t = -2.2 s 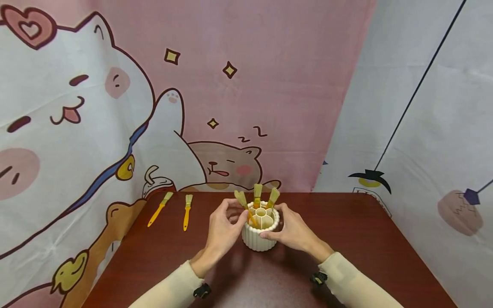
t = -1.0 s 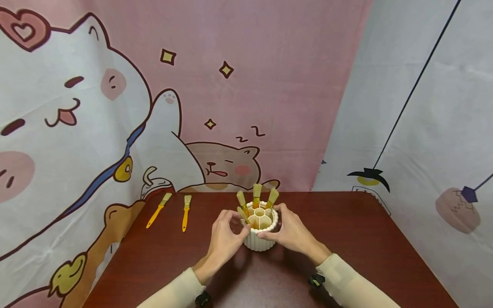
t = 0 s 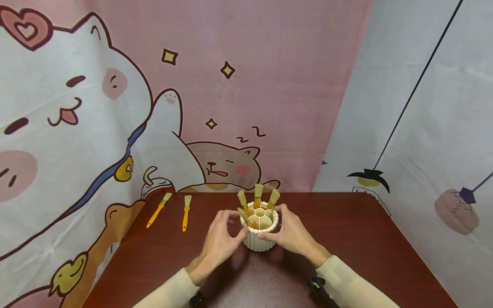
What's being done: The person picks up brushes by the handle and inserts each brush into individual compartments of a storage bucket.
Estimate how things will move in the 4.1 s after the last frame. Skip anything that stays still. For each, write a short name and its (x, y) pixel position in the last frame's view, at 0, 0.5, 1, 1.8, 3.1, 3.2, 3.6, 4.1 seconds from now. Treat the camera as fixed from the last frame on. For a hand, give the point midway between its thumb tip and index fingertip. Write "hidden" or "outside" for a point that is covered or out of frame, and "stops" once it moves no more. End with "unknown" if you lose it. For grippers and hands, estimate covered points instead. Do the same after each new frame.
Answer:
yellow-handled paintbrush: (247, 222) (245, 210) stops
left hand: (249, 223) (243, 223) (235, 223) (226, 221) (199, 213) (198, 212) (196, 213) (194, 217)

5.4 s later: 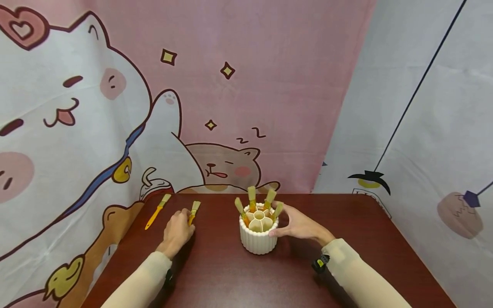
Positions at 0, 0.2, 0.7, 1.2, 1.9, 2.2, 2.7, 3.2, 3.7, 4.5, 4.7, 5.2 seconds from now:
yellow-handled paintbrush: (192, 216) (192, 215) (193, 214) (194, 213) (201, 207) (208, 209) (218, 205) (224, 203) (224, 198) (234, 201) (237, 203) (242, 208)
left hand: (197, 221) (197, 217) (198, 217) (197, 218) (207, 208) (215, 205) (223, 200) (228, 199) (228, 196) (237, 201) (240, 203) (247, 208)

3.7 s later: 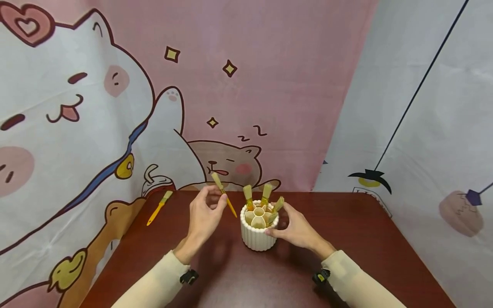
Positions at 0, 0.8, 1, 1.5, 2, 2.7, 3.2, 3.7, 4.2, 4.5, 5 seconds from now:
yellow-handled paintbrush: (225, 195) (235, 198) (238, 200) (243, 205) (246, 209) stops
left hand: (229, 193) (238, 198) (241, 200) (248, 205) (249, 210) (248, 213) (249, 217) (249, 216) (241, 214) (228, 210) (197, 208)

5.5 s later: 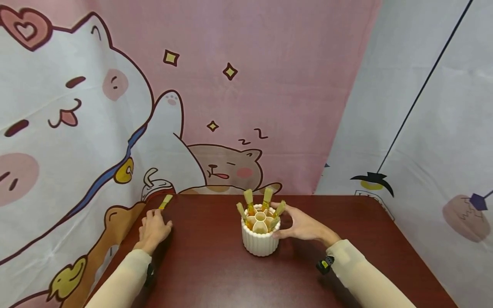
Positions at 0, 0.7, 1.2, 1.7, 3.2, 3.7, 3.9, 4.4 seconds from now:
yellow-handled paintbrush: (161, 209) (162, 213) (171, 217) (173, 218) (182, 210) (194, 202) (198, 201) (207, 205)
left hand: (170, 217) (168, 225) (173, 229) (177, 217) (187, 211) (199, 204) (203, 202) (214, 201)

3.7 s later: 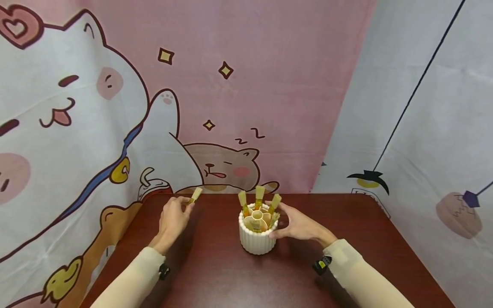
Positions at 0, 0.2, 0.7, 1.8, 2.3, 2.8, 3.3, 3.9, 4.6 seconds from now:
yellow-handled paintbrush: (190, 202) (194, 200) (202, 204) (220, 197) (232, 201) (237, 206) (239, 212) (242, 216) (242, 218)
left hand: (195, 203) (200, 201) (211, 200) (224, 194) (234, 199) (240, 204) (241, 211) (245, 214) (247, 217)

